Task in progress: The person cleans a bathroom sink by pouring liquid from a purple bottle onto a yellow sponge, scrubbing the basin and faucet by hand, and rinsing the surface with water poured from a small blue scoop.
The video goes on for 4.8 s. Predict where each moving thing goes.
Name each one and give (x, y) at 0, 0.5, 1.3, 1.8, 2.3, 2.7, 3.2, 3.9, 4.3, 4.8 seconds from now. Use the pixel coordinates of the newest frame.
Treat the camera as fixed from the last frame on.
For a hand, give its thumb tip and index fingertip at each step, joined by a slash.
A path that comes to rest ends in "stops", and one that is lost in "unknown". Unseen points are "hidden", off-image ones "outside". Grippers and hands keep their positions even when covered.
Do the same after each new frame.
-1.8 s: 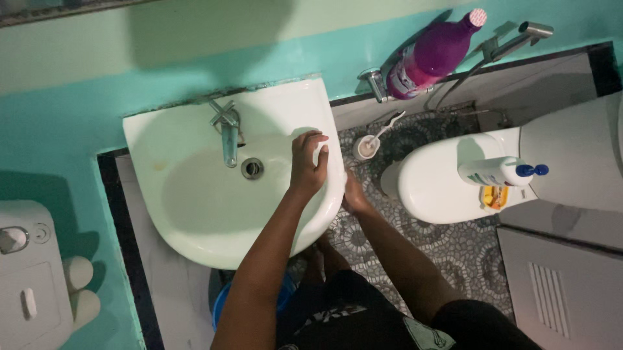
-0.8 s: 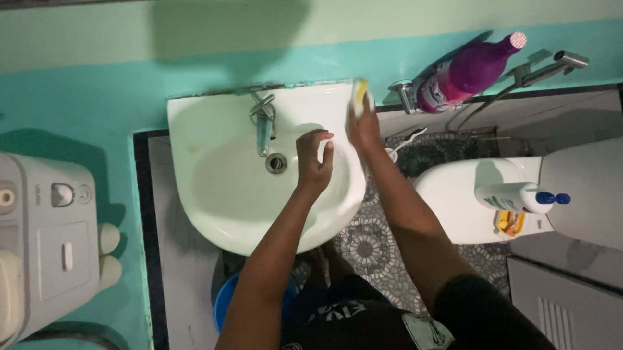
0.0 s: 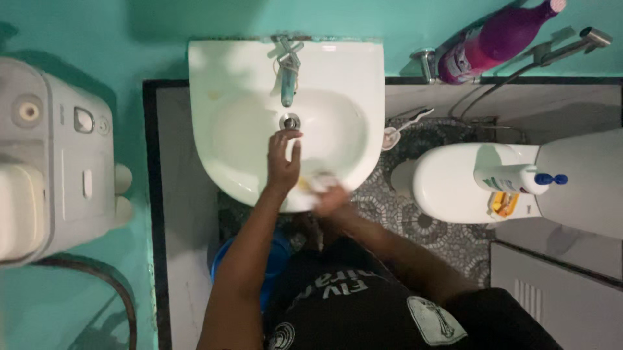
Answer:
yellow sponge: (313, 183) (299, 179) (208, 144) (208, 101) (224, 57) (222, 57) (225, 66) (259, 55) (265, 54) (216, 106)
left hand: (297, 142)/(298, 136) (235, 165)/(238, 161) (194, 198)/(194, 191) (207, 168)/(202, 162) (228, 151)/(206, 135) (229, 156)/(211, 136) (226, 157)/(212, 139) (225, 158)/(210, 139) (223, 158)/(211, 139) (205, 154)/(202, 146)
right hand: (316, 198)/(313, 184) (303, 195)/(299, 179) (239, 172)/(245, 166) (222, 134)/(213, 119) (224, 96)/(225, 78) (230, 90)/(225, 75) (234, 94)/(232, 81) (242, 77)/(256, 56) (249, 83)/(262, 62) (231, 130)/(223, 115)

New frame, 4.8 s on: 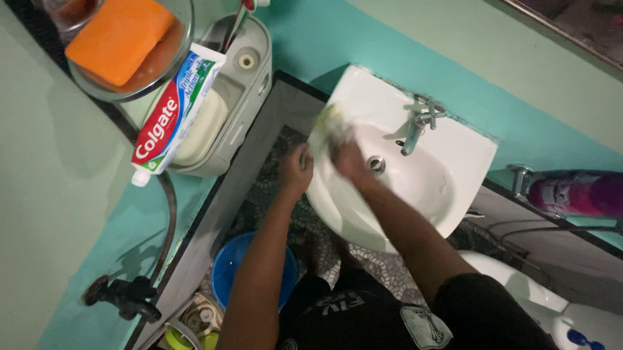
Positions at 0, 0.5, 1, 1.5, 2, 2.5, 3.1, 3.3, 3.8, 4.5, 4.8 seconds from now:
yellow sponge: (330, 120) (351, 95) (337, 81) hidden hidden hidden (344, 183) (329, 155) (331, 160) (360, 199) (350, 197)
left hand: (310, 154)/(308, 146) (311, 162)/(306, 149) (305, 163)/(300, 151) (290, 162)/(285, 152) (282, 163)/(277, 155) (285, 170)/(281, 162) (308, 183)/(304, 173) (322, 181)/(319, 169) (335, 176)/(332, 164) (323, 173)/(322, 162) (325, 175)/(326, 165)
right hand: (330, 144)/(331, 129) (344, 120)/(346, 106) (324, 104)/(327, 99) (318, 106)/(327, 98) (312, 106)/(321, 98) (304, 168)/(307, 158) (347, 209)/(347, 205) (327, 185)/(329, 181) (331, 182)/(328, 175) (356, 219)/(360, 222) (343, 223)/(348, 220)

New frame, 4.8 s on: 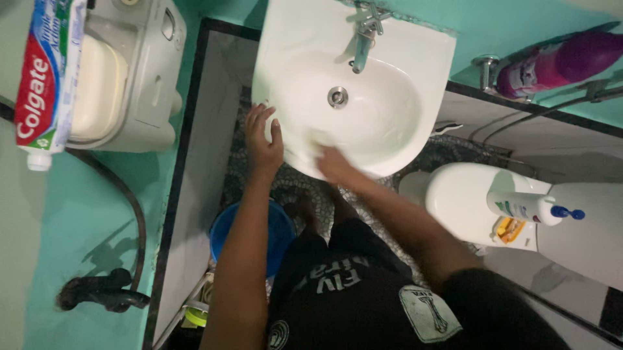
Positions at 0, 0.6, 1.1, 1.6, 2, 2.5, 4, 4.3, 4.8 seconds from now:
yellow sponge: (317, 141) (321, 158) (348, 151) (348, 81) (331, 77) (391, 86) (354, 69) (361, 65) (355, 69)
left hand: (276, 121)/(274, 109) (321, 120)/(323, 109) (314, 118)/(314, 107) (331, 118)/(330, 109) (324, 119)/(322, 110) (321, 113)/(318, 104) (344, 78)/(344, 66) (349, 72)/(349, 60) (346, 64)/(344, 48)
right hand: (318, 169)/(322, 165) (321, 161)/(321, 154) (369, 159)/(370, 155) (358, 104)/(349, 97) (347, 94)/(343, 88) (389, 112)/(388, 99) (360, 88)/(354, 76) (362, 88)/(353, 83) (358, 85)/(356, 83)

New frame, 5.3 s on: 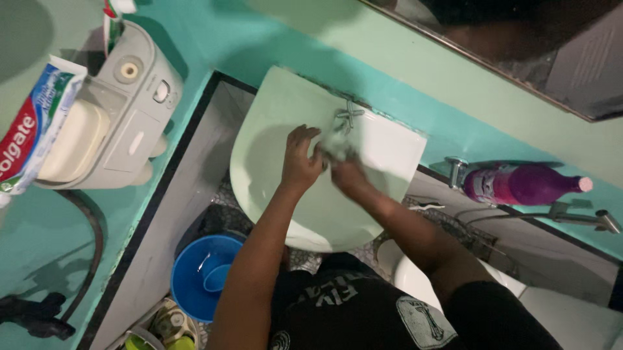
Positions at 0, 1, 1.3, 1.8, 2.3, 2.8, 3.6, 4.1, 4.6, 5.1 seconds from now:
yellow sponge: (337, 145) (337, 138) (337, 139) (375, 137) (391, 139) (395, 168) (270, 177) (274, 159) (279, 138) (326, 141)
left hand: (318, 146)/(318, 131) (310, 151)/(310, 140) (314, 154)/(317, 139) (323, 157)/(325, 145) (319, 153)/(319, 140) (303, 163)/(304, 153) (252, 173)/(253, 163) (266, 165)/(258, 142) (261, 167)/(250, 141) (259, 168)/(250, 141)
right hand: (338, 158)/(332, 143) (340, 157)/(334, 136) (337, 152)/(337, 143) (364, 149)/(363, 142) (383, 156)/(380, 139) (383, 192)/(389, 174) (269, 201)/(272, 192) (273, 189)/(275, 178) (276, 152)/(279, 154) (310, 142)/(318, 141)

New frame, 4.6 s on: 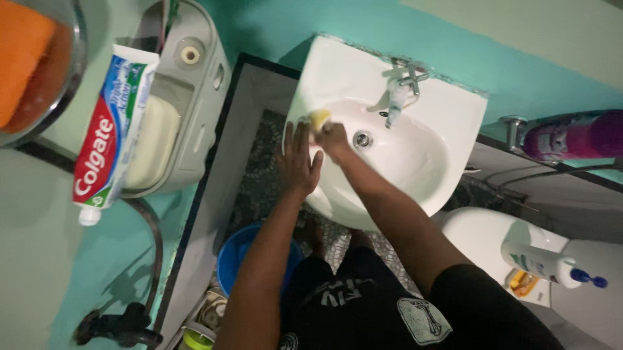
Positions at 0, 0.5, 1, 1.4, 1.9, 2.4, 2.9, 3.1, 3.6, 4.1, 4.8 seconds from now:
yellow sponge: (319, 121) (368, 117) (402, 131) (341, 170) (330, 163) (335, 170) (329, 146) (386, 167) (355, 182) (364, 123) hidden
left hand: (321, 152)/(304, 125) (320, 153)/(307, 126) (321, 151)/(307, 125) (321, 151)/(306, 126) (321, 149)/(308, 124) (327, 154)/(311, 132) (328, 159)/(310, 141) (327, 159)/(309, 141) (327, 161)/(311, 141) (328, 160)/(311, 141) (327, 163)/(306, 136)
right hand: (318, 136)/(321, 137) (352, 121)/(360, 119) (382, 124)/(388, 127) (349, 165)/(348, 161) (336, 175)/(336, 156) (339, 182)/(341, 168) (331, 169)/(327, 155) (378, 181)/(373, 168) (360, 188)/(355, 177) (372, 137)/(369, 132) (327, 180)/(324, 174)

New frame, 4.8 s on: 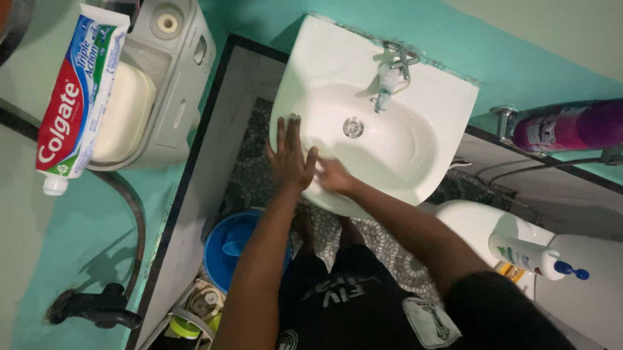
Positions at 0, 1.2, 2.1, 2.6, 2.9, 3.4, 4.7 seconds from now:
yellow sponge: hidden (325, 167) (311, 113) (326, 173) (336, 116) (306, 141) (375, 183)
left hand: (315, 146)/(294, 119) (317, 153)/(291, 121) (317, 152)/(294, 120) (316, 153)/(293, 122) (318, 153)/(295, 122) (316, 151)/(296, 121) (358, 165)/(350, 142)
right hand: (316, 166)/(314, 160) (328, 167)/(319, 161) (316, 133)/(313, 120) (330, 181)/(325, 165) (340, 135)/(340, 126) (311, 169)/(310, 159) (383, 204)/(387, 199)

